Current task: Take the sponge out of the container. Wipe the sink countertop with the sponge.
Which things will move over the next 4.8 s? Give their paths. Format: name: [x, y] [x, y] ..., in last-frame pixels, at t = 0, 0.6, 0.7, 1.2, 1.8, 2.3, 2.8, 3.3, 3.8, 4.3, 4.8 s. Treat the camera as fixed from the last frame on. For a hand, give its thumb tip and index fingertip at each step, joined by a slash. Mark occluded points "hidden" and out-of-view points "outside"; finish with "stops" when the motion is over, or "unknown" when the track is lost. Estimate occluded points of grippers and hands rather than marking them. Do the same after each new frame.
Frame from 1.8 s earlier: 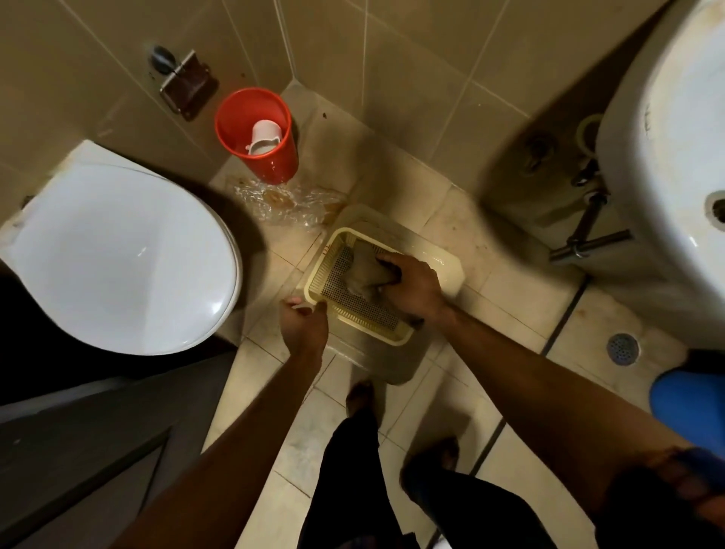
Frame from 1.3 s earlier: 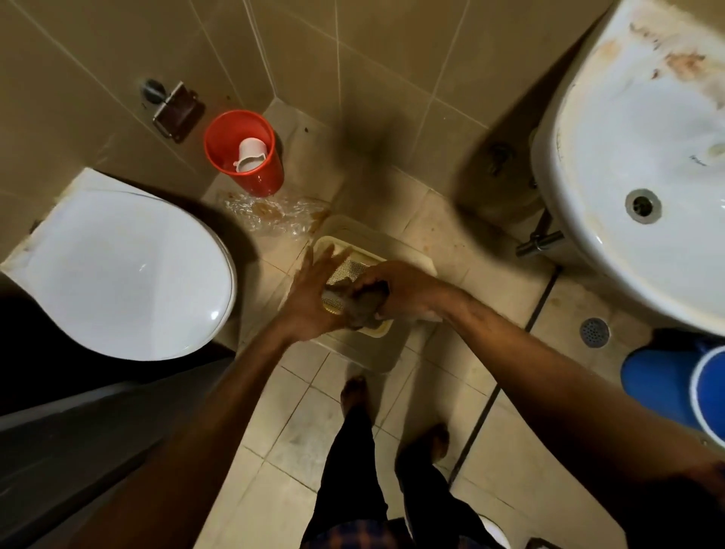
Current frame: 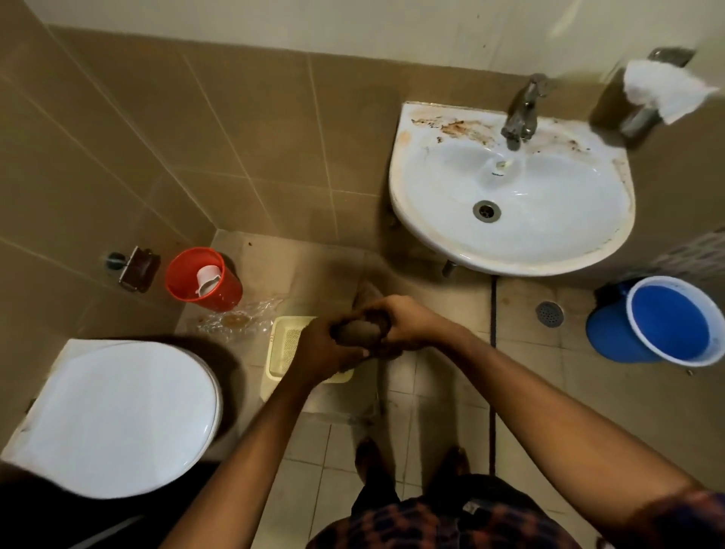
grey-brown sponge cloth: [359, 332] [458, 224] [474, 200] [595, 2] [451, 139] [417, 155] [460, 140] [458, 144] [465, 147] [458, 148] [464, 142]
left hand: [367, 354]/[360, 312] [476, 208]/[467, 213] [518, 170]/[503, 182] outside [396, 196]/[403, 206] [391, 192]/[391, 192] [393, 183]/[393, 181] stops
right hand: [374, 347]/[362, 322] [489, 237]/[499, 186] [485, 221]/[515, 156] [623, 1]/outside [469, 113]/[463, 117] [435, 162]/[410, 141] [457, 148]/[460, 113] [452, 141]/[453, 126] [455, 152]/[458, 126] [464, 148]/[451, 128] [452, 124]/[455, 111]

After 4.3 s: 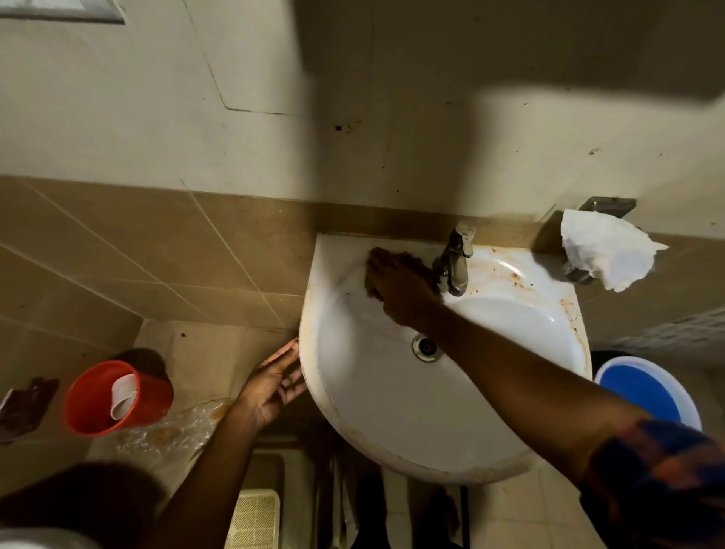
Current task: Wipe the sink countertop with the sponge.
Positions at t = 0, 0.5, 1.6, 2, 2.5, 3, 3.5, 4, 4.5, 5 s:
grey-brown sponge cloth: [389, 271] [394, 264] [347, 269] [309, 352] [332, 408] [325, 415] [323, 402] [367, 444] [530, 456] [579, 446]
left hand: [302, 349]/[305, 342] [302, 348]/[305, 341] [301, 352]/[308, 348] [295, 372]/[304, 366] [260, 412]/[267, 403] [265, 405]/[270, 396] [257, 393]/[264, 384] [308, 403]/[311, 393] [425, 471]/[417, 428] [448, 523]/[438, 456]
right hand: [389, 290]/[373, 265] [373, 262]/[376, 244] [336, 281]/[333, 268] [306, 378]/[288, 354] [317, 453]/[307, 448] [311, 444]/[308, 440] [304, 426]/[296, 408] [337, 468]/[325, 455] [519, 484]/[505, 443] [573, 465]/[557, 423]

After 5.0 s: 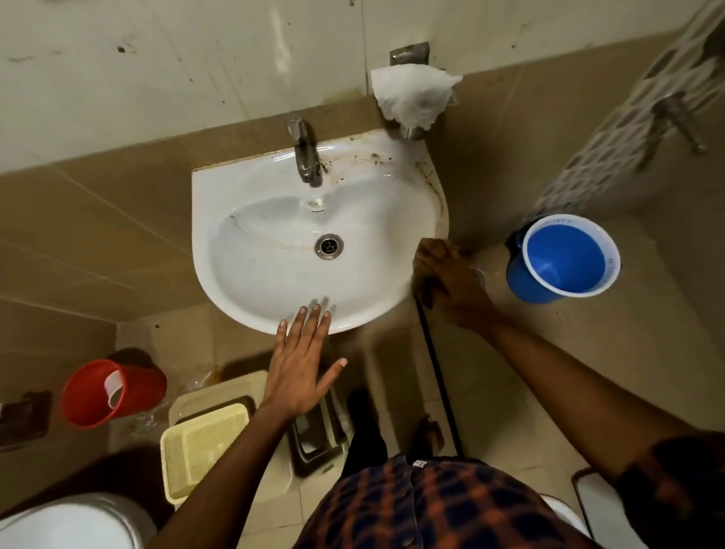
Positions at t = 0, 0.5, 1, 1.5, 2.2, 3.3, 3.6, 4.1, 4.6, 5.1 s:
grey-brown sponge cloth: [433, 268] [433, 232] [437, 183] [423, 169] [399, 161] [342, 165] [349, 149] [340, 176] [391, 170] [373, 161]
left hand: [342, 357]/[324, 312] [365, 344]/[345, 299] [425, 301]/[410, 257] [436, 308]/[417, 258] [330, 245]/[308, 214] [309, 210]/[287, 172] [308, 211]/[288, 171] [305, 210]/[287, 171] [306, 212]/[288, 170] [307, 216]/[287, 170]
right hand: [428, 283]/[416, 258] [433, 240]/[432, 219] [440, 195]/[433, 182] [419, 181]/[420, 151] [376, 175]/[387, 143] [328, 176]/[327, 157] [342, 148]/[336, 149] [325, 186]/[328, 177] [375, 180]/[379, 156] [363, 170]/[360, 153]

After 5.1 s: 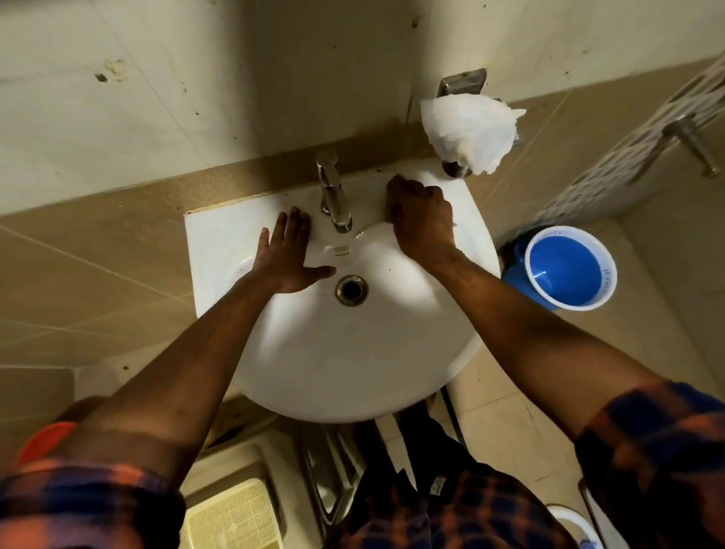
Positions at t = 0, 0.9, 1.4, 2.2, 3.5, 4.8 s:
grey-brown sponge cloth: [410, 203] [373, 191] [370, 236] [309, 239] [212, 250] [185, 302]
left hand: [333, 267]/[304, 212] [331, 268]/[304, 211] [294, 254]/[270, 219] [222, 251]/[195, 243] [184, 268]/[180, 253] [125, 375]/[160, 354]
right hand: [399, 214]/[394, 192] [343, 195]/[344, 187] [365, 241]/[352, 234] [307, 263]/[296, 215] [207, 262]/[195, 249] [185, 322]/[189, 311]

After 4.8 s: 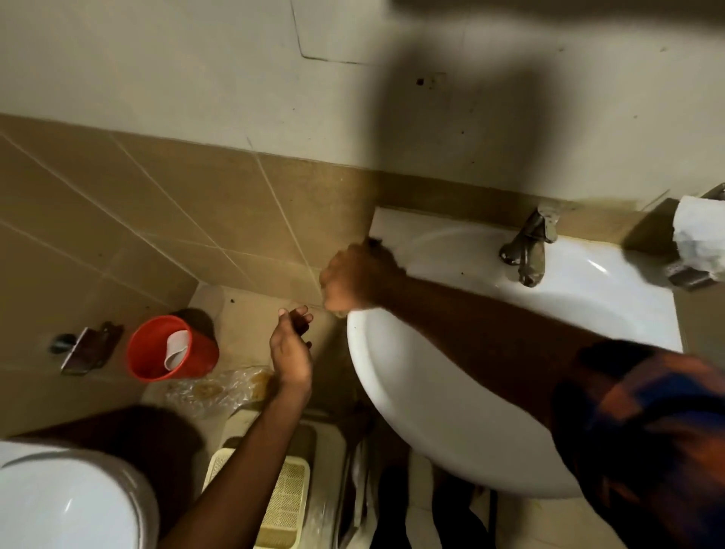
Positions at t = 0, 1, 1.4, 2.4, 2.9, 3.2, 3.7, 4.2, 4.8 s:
grey-brown sponge cloth: [351, 277] [383, 239] [392, 249] [440, 239] [454, 248] [486, 247] [490, 267] [413, 263] [368, 312]
left hand: [282, 313]/[307, 309] [324, 302]/[324, 293] [363, 305]/[358, 296] [388, 244]/[377, 232] [403, 250]/[378, 231] [412, 269]/[379, 229] [404, 256]/[376, 226] [334, 245]/[346, 234] [348, 262]/[356, 250]
right hand: [344, 295]/[348, 286] [367, 250]/[369, 241] [386, 248]/[375, 244] [431, 253]/[435, 226] [450, 268]/[444, 257] [467, 249]/[482, 217] [480, 247]/[494, 240] [394, 267]/[400, 261] [359, 316]/[358, 311]

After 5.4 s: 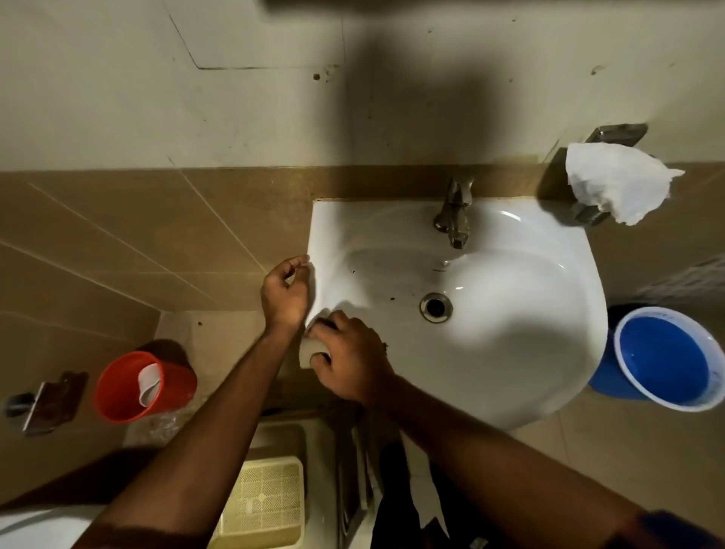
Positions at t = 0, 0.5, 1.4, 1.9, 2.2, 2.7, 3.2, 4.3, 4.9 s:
grey-brown sponge cloth: [325, 346] [428, 400] [586, 317] [558, 234] [552, 233] [526, 221] [509, 220] [531, 242] [593, 284]
left hand: [304, 267]/[308, 259] [338, 311]/[346, 299] [415, 313]/[415, 301] [442, 257]/[419, 220] [441, 244]/[407, 218] [442, 237]/[404, 222] [445, 238]/[402, 222] [442, 241]/[401, 223] [428, 250]/[399, 225]
right hand: [319, 358]/[315, 338] [433, 419]/[414, 397] [588, 330]/[578, 296] [543, 234]/[533, 240] [533, 232]/[523, 220] [509, 220]/[503, 219] [495, 226]/[487, 217] [521, 263]/[515, 240] [581, 295]/[572, 274]

